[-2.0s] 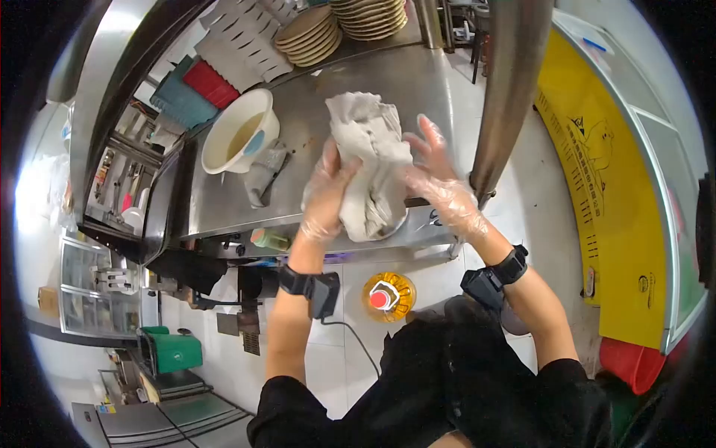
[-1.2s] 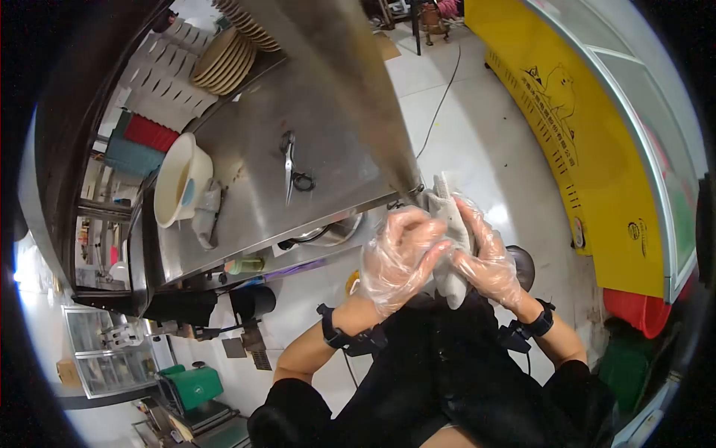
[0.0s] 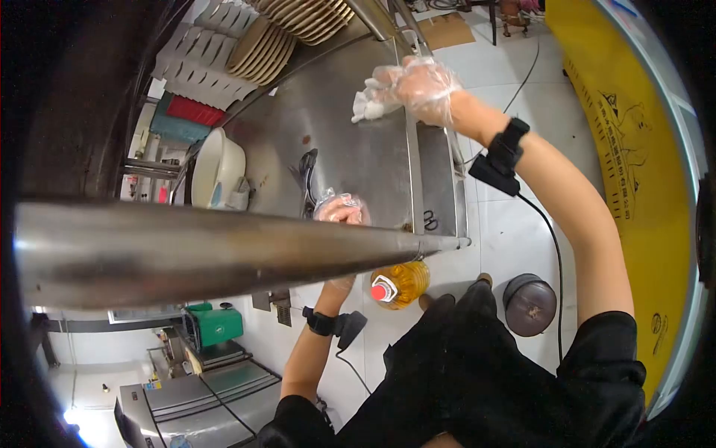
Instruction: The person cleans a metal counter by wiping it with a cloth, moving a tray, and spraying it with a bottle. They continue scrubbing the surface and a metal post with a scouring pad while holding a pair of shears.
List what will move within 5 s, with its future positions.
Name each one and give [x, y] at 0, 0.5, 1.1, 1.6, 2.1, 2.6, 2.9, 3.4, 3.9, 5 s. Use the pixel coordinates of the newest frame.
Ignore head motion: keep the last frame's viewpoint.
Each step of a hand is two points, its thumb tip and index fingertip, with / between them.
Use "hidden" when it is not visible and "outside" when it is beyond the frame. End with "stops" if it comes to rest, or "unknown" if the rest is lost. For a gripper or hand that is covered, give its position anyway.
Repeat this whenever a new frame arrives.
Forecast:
off-white cleaning cloth: [378, 101] [368, 54] [394, 191] [367, 316] [226, 301] [179, 233] [200, 222] [198, 212] [198, 232] [203, 229]
left hand: [358, 215]/[354, 210] [352, 210]/[352, 210] [361, 225]/[353, 216] [335, 344]/[325, 302] [240, 311]/[232, 291] [194, 248]/[177, 236] [209, 232]/[201, 218] [202, 213]/[195, 206] [203, 235]/[198, 229] [205, 231]/[206, 230]
right hand: [400, 93]/[380, 91] [381, 55]/[378, 47] [440, 196]/[405, 195] [382, 332]/[369, 305] [231, 316]/[227, 298] [205, 257]/[203, 246] [201, 236]/[198, 227] [208, 229]/[208, 220] [208, 230]/[209, 221] [199, 239]/[199, 232]

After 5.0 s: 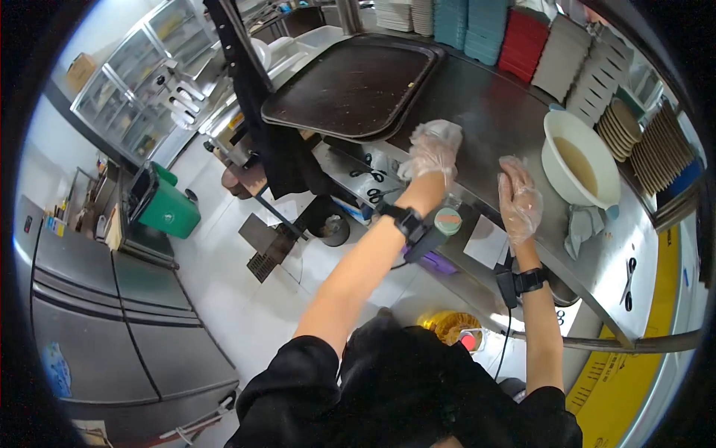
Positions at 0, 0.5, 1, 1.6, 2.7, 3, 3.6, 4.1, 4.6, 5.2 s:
off-white cleaning cloth: [436, 141] [523, 153] [490, 140] [478, 133] [470, 111] [463, 121] [476, 136] [410, 127] [509, 174] [430, 117]
left hand: [445, 149]/[436, 145] [489, 188]/[491, 145] [386, 140]/[403, 115] [357, 127]/[379, 107] [411, 121]/[418, 111] [409, 126]/[420, 111] [371, 168]/[382, 158] [352, 190]/[363, 183] [371, 198]/[377, 185] [427, 147]/[427, 107]
right hand: [504, 176]/[504, 165] [515, 161]/[514, 151] [487, 141]/[487, 113] [484, 149]/[473, 123] [468, 99]/[485, 102] [467, 127]/[458, 113] [472, 131]/[468, 119] [408, 140]/[396, 132] [504, 189]/[499, 165] [508, 195]/[515, 180]

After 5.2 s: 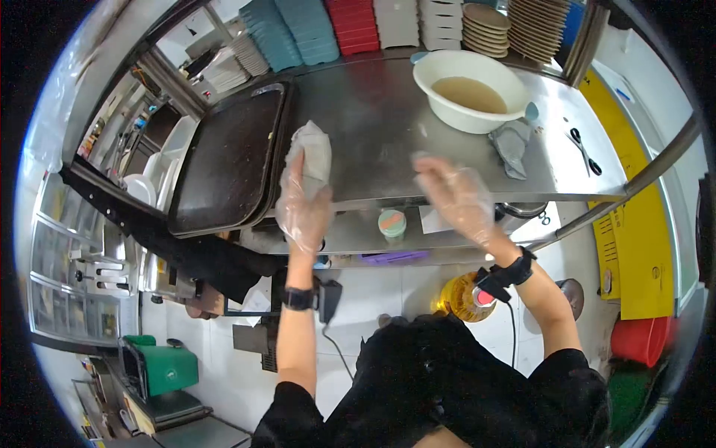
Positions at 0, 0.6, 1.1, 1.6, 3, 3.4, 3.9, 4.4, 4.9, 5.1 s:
off-white cleaning cloth: [311, 157] [336, 157] [335, 158] [337, 160] [351, 157] [425, 129] [425, 144] stops
white plastic basin with blue handles: [471, 92] [470, 90] [403, 94] [320, 102] stops
black-handled shears: [583, 151] [583, 151] [583, 151] [583, 151] [574, 148] [567, 169] [588, 160] [567, 157] [541, 169] [555, 185]
small gray rag: [511, 146] [511, 146] [511, 146] [511, 146] [511, 146] [511, 146] [514, 137] [412, 100] stops
left hand: [326, 190]/[301, 154] [336, 179]/[334, 149] [337, 181]/[335, 152] [342, 184]/[340, 156] [340, 183]/[345, 153] [410, 156]/[416, 124] [514, 144]/[513, 121] [525, 154]/[510, 139] [530, 178]/[525, 182] [541, 202]/[533, 194]
right hand: [428, 182]/[426, 162] [517, 121]/[512, 101] [452, 96]/[450, 97] [354, 109]/[355, 104] [584, 167]/[581, 160] [573, 179]/[565, 169] [587, 184]/[581, 167] [567, 184]/[564, 168] [541, 188]/[531, 176] [552, 186]/[536, 179]

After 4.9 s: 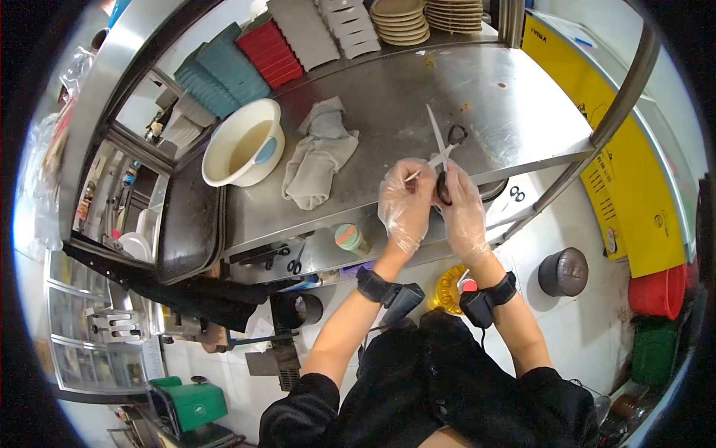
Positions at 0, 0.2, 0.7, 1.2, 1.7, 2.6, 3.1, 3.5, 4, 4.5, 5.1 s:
off-white cleaning cloth: [317, 169] [317, 169] [315, 165] [314, 164] [313, 165] [306, 165] [311, 163] [293, 186] [246, 228] [289, 210] [402, 180]
black-handled shears: [443, 155] [463, 168] [497, 110] [481, 108] [483, 108] [458, 118] [420, 123] [309, 164] [290, 150] stops
left hand: [430, 169]/[429, 174] [450, 192]/[441, 184] [351, 170]/[344, 160] [354, 175]/[353, 165] [354, 175]/[354, 166] [334, 160]/[324, 142] [322, 186]/[299, 159] [290, 218]/[281, 190] [246, 254]/[228, 238] [277, 244]/[271, 213] [394, 200]/[422, 174]
right hand: [452, 175]/[443, 163] [457, 171]/[445, 167] [501, 113]/[508, 125] [484, 115]/[493, 122] [487, 114]/[496, 121] [460, 129]/[460, 127] [414, 132]/[417, 128] [311, 158]/[313, 159] [296, 169]/[299, 158] [365, 148]/[363, 141] [422, 136]/[417, 125]

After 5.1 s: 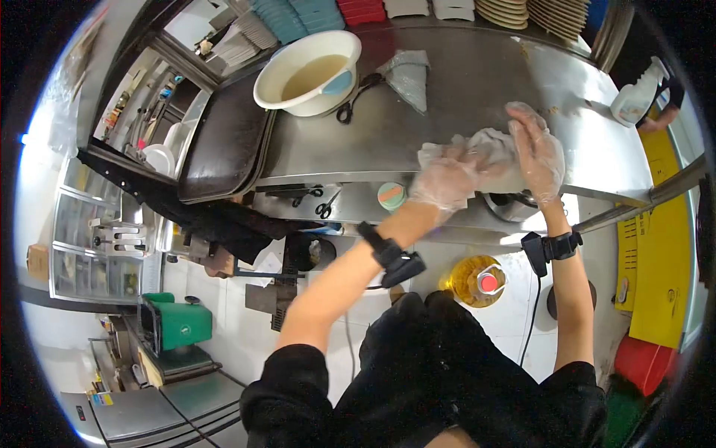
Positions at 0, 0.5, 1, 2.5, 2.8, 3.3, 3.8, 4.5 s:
off-white cleaning cloth: [479, 159] [428, 163] [530, 173] [347, 135] [347, 135] [347, 135] [352, 128] [292, 211]
white spray bottle: [638, 95] [638, 95] [638, 104] [482, 233] [409, 231] [402, 235] [438, 233] [389, 224]
left hand: [466, 178]/[503, 162] [394, 181]/[428, 154] [514, 186]/[545, 166] [404, 200]/[386, 158] [369, 249]/[394, 233] [383, 264]/[365, 232] [356, 149]/[348, 118] [288, 225]/[276, 207]
right hand: [518, 125]/[515, 111] [562, 153]/[563, 139] [627, 110]/[638, 99] [459, 207]/[445, 191] [411, 172]/[388, 161] [442, 189]/[447, 175] [418, 208]/[427, 194] [358, 177]/[370, 173]

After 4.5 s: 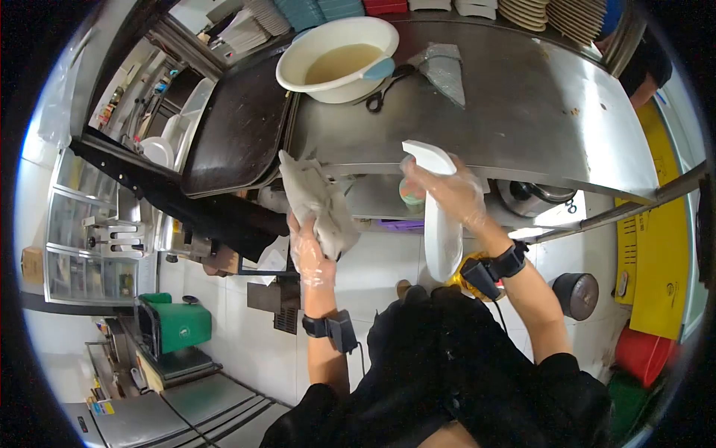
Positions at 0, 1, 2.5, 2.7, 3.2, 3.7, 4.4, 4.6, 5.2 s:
off-white cleaning cloth: [319, 205] [394, 230] [444, 207] [447, 199] [443, 193] [442, 174] [433, 143] [436, 142] [448, 128]
white spray bottle: [442, 218] [462, 228] [591, 138] [588, 121] [587, 100] [560, 82] [501, 52] [481, 49] [578, 115]
left hand: [320, 220]/[305, 201] [395, 252]/[384, 226] [440, 216]/[433, 191] [446, 209]/[435, 185] [439, 203]/[426, 184] [438, 204]/[424, 171] [433, 186]/[416, 144] [434, 192]/[421, 145] [440, 113]/[428, 106]
right hand: [410, 169]/[414, 165] [443, 191]/[436, 179] [603, 72]/[596, 86] [604, 59]/[597, 70] [592, 43]/[590, 53] [542, 20]/[539, 28] outside/[457, 10] outside/[437, 9] [540, 41]/[536, 53]

